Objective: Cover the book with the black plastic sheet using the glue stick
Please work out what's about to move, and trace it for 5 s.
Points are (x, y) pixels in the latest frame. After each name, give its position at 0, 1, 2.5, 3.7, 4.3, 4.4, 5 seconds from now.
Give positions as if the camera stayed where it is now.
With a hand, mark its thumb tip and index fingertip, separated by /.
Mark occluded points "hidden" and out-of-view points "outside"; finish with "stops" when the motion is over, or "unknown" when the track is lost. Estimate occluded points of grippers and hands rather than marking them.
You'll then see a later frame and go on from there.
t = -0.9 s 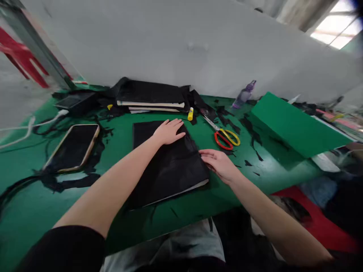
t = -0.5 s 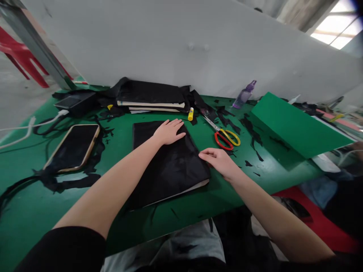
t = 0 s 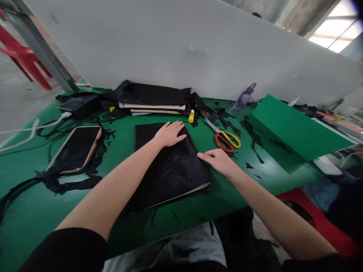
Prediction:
right hand: (199, 155)/(202, 165) (205, 174)/(218, 179) (209, 176)/(219, 185) (211, 181)/(215, 192) (213, 176)/(215, 183) (213, 175)/(216, 186) (210, 187)/(218, 193)

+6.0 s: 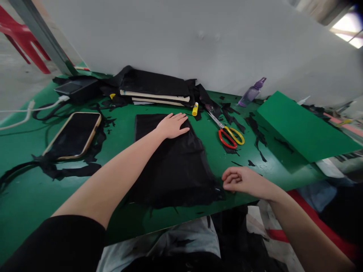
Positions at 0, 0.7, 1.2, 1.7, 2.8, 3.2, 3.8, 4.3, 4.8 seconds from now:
right hand: (224, 184)/(224, 181) (195, 122)/(192, 119) (187, 114)/(184, 112) unknown

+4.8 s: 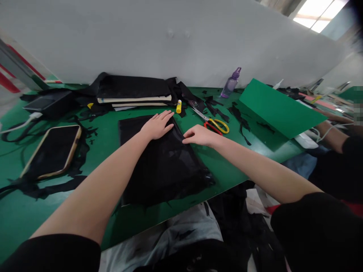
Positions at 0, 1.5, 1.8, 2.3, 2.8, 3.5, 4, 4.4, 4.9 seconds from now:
smartphone in a tan case: (53, 152) (53, 152) (53, 152) (53, 152) (53, 152) (59, 149) stops
left hand: (173, 125)/(174, 113) (174, 126)/(175, 116) (174, 126)/(175, 116) (173, 125)/(174, 117) (130, 118)/(121, 108) (82, 135)/(44, 133) (85, 134)/(38, 133) stops
right hand: (183, 143)/(186, 143) (198, 165)/(197, 164) (199, 165)/(196, 165) (196, 171)/(196, 167) (194, 170)/(194, 172) stops

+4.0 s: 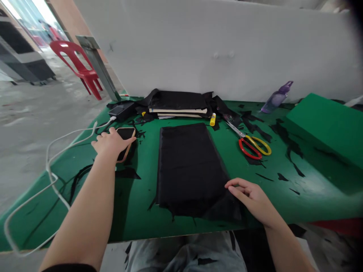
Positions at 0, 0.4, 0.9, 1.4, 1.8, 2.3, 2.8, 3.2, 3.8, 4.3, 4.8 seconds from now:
smartphone in a tan case: (122, 145) (123, 145) (123, 144) (125, 145) (128, 146) stops
left hand: (139, 136)/(113, 131) (138, 136)/(114, 132) (138, 136)/(113, 132) (140, 136)/(116, 132) (144, 134)/(120, 131) (145, 135)/(120, 131) (144, 134)/(120, 131) (144, 135)/(120, 131) (145, 135)/(119, 131) stops

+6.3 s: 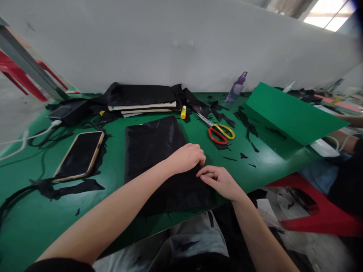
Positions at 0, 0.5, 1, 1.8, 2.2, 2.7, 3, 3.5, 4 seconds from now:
yellow glue stick: (183, 113) (183, 113) (183, 113) (186, 107) (205, 111) (208, 157) (217, 170) (225, 163) (209, 171)
left hand: (199, 159)/(200, 167) (203, 158)/(206, 163) (202, 157)/(206, 159) (179, 132)/(175, 123) (180, 126)/(176, 122) (182, 126)/(175, 118) (184, 128)/(174, 118) (186, 131)/(175, 118) (186, 131)/(174, 118)
right hand: (201, 178)/(196, 178) (204, 175)/(199, 172) (199, 111)/(192, 108) (187, 108)/(183, 104) (201, 116)/(199, 110) (200, 158)/(203, 163) (207, 176)/(210, 174) (231, 150)/(230, 161) (204, 163)/(205, 173)

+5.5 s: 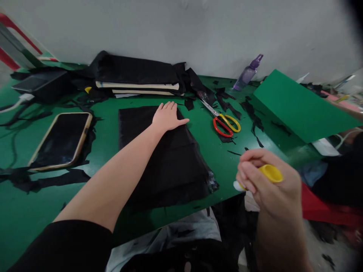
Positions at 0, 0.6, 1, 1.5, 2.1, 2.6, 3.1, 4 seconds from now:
yellow glue stick: (260, 178) (220, 111) (209, 116) stops
left hand: (189, 119)/(176, 103) (189, 118)/(176, 104) (184, 111)/(176, 104) (177, 109)/(176, 103) (173, 109)/(170, 100) (172, 109)/(170, 98) (170, 104)/(170, 95) (176, 92)/(176, 103)
right hand: (238, 163)/(241, 162) (218, 116)/(216, 114) (205, 122)/(208, 117) (231, 110)/(237, 100) (177, 108)/(175, 100) (174, 103)/(169, 103) (173, 108)/(176, 104) (178, 118)/(180, 113)

